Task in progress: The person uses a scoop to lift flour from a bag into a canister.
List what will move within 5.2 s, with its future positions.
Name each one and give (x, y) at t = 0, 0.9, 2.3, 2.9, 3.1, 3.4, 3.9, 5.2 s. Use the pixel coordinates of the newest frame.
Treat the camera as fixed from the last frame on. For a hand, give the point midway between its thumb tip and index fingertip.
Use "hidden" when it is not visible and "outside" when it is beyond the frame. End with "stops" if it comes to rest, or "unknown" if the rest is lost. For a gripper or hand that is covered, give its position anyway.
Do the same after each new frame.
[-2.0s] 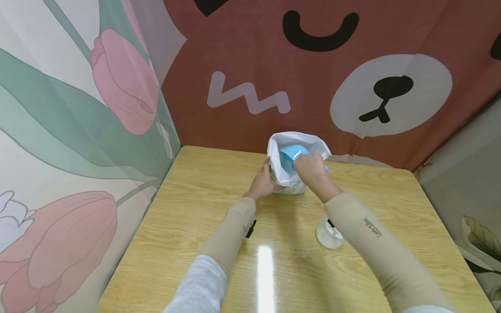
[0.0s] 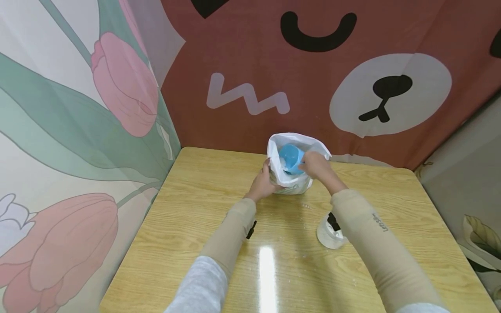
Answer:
blue plastic scoop: (294, 159) (298, 162) (306, 164) (309, 164) (310, 163) (312, 162) (312, 161) (324, 161)
right hand: (306, 168) (313, 169) (324, 172) (325, 170) (326, 169) (327, 168) (328, 167) (345, 170)

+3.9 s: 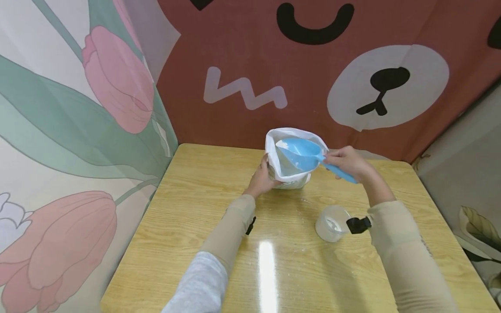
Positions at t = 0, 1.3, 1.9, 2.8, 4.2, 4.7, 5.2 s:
blue plastic scoop: (310, 156) (322, 156) (338, 157) (359, 168) (377, 208) hidden hidden
right hand: (325, 162) (343, 164) (359, 165) (383, 181) (401, 221) unknown

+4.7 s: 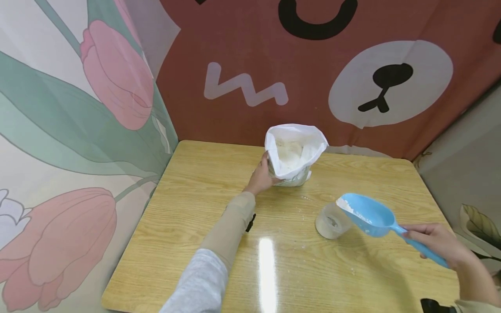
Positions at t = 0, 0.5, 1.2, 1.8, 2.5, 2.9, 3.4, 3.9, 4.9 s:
blue plastic scoop: hidden hidden (376, 223) (374, 221) (373, 219) (372, 219) (371, 217) (369, 216) (367, 214)

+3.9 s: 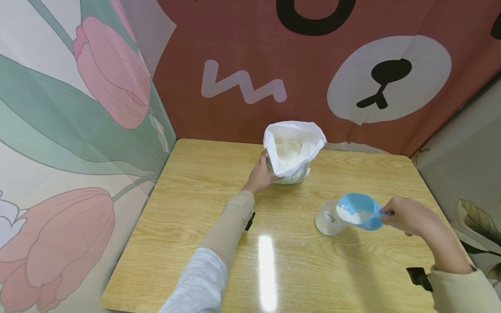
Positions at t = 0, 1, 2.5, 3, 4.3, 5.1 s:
blue plastic scoop: (368, 213) (366, 211) (366, 208) (365, 209) (368, 199) (370, 171)
right hand: (384, 221) (383, 219) (379, 224) (380, 221) (389, 218) (391, 193)

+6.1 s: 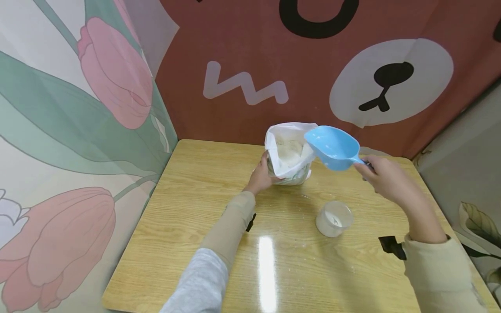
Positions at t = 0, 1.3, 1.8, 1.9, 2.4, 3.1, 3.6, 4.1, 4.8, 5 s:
blue plastic scoop: (341, 150) (303, 152) (301, 161) (300, 162) (298, 163) (296, 159) (293, 156) stops
right hand: (360, 170) (317, 155) (312, 155) (312, 155) (307, 155) (304, 154) stops

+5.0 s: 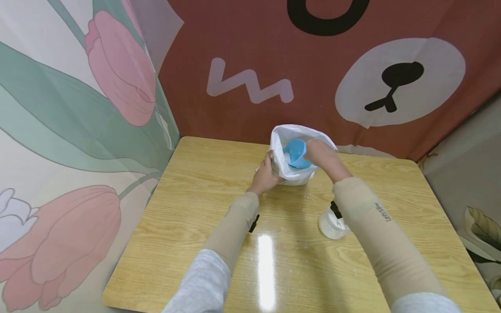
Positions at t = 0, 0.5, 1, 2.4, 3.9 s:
blue plastic scoop: (298, 154) (300, 154) (303, 155) (308, 155) (314, 154)
right hand: (309, 158) (312, 158) (314, 160) (324, 162) (333, 165)

